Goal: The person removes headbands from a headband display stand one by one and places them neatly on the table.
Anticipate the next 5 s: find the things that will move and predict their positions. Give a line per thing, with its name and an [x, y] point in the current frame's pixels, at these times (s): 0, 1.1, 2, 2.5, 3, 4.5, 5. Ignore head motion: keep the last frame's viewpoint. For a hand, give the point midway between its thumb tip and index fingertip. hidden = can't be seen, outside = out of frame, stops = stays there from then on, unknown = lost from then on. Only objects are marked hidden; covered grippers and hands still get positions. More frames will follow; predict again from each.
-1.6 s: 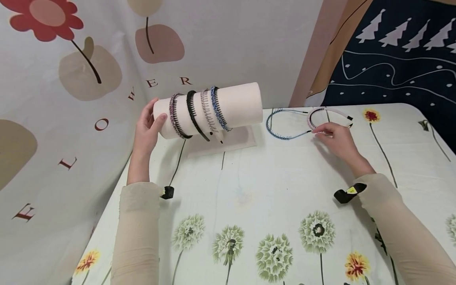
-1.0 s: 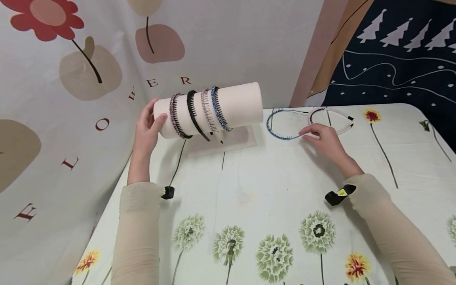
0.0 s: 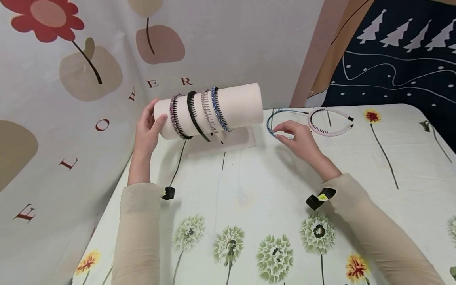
right hand: [269, 133] [242, 132] [223, 133] [220, 134] [220, 136] [229, 135] [238, 134]

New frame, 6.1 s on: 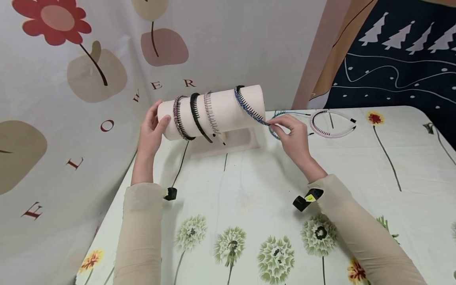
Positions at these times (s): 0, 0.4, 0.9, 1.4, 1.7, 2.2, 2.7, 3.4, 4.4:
blue beaded black headband: [247, 108] [255, 106] [272, 102] [284, 103] [287, 109] [294, 110] [310, 106] [332, 110] [347, 115]
right hand: [264, 123] [269, 119] [282, 116] [297, 115] [302, 117] [312, 118] [326, 118] [350, 121] [365, 123]

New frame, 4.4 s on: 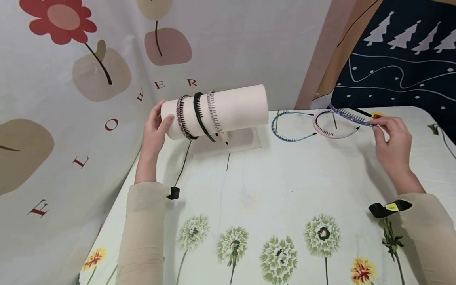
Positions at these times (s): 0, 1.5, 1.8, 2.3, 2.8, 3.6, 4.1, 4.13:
blue beaded black headband: [351, 116] [368, 118] [372, 120] [378, 122] [381, 125] [384, 128] stops
right hand: [369, 123] [386, 128] [390, 130] [396, 132] [401, 134] [397, 142] stops

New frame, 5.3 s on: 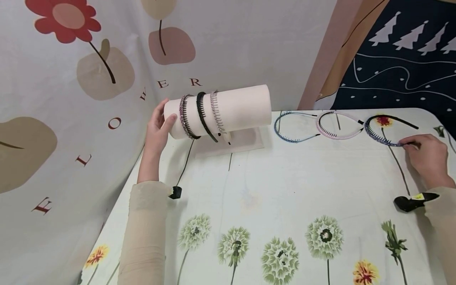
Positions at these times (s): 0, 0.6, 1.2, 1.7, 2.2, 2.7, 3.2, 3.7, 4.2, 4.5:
right hand: [402, 144] [405, 141] [402, 137] [398, 133] [392, 130] [382, 130] [363, 132] [349, 133] [338, 135] [329, 136]

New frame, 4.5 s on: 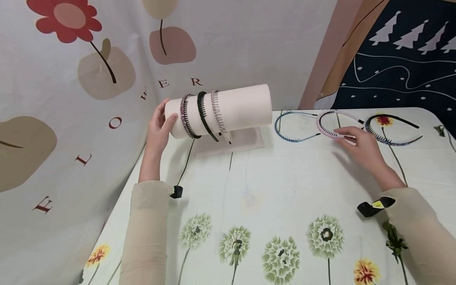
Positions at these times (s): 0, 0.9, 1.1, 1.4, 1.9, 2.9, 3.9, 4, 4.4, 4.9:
right hand: [330, 135] [307, 137] [302, 138] [296, 139] [289, 141] [271, 148] [253, 147] [250, 147] [241, 148] [229, 146]

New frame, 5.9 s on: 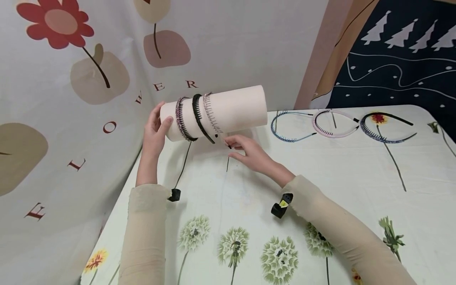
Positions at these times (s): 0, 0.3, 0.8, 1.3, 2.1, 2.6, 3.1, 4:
pale pink beaded headband: [212, 116] [212, 115] [216, 116] [228, 113] [250, 108] [263, 103] [279, 100] [296, 107]
right hand: [220, 147] [221, 146] [228, 143] [238, 137] [259, 130] [272, 127] [284, 124] [302, 132]

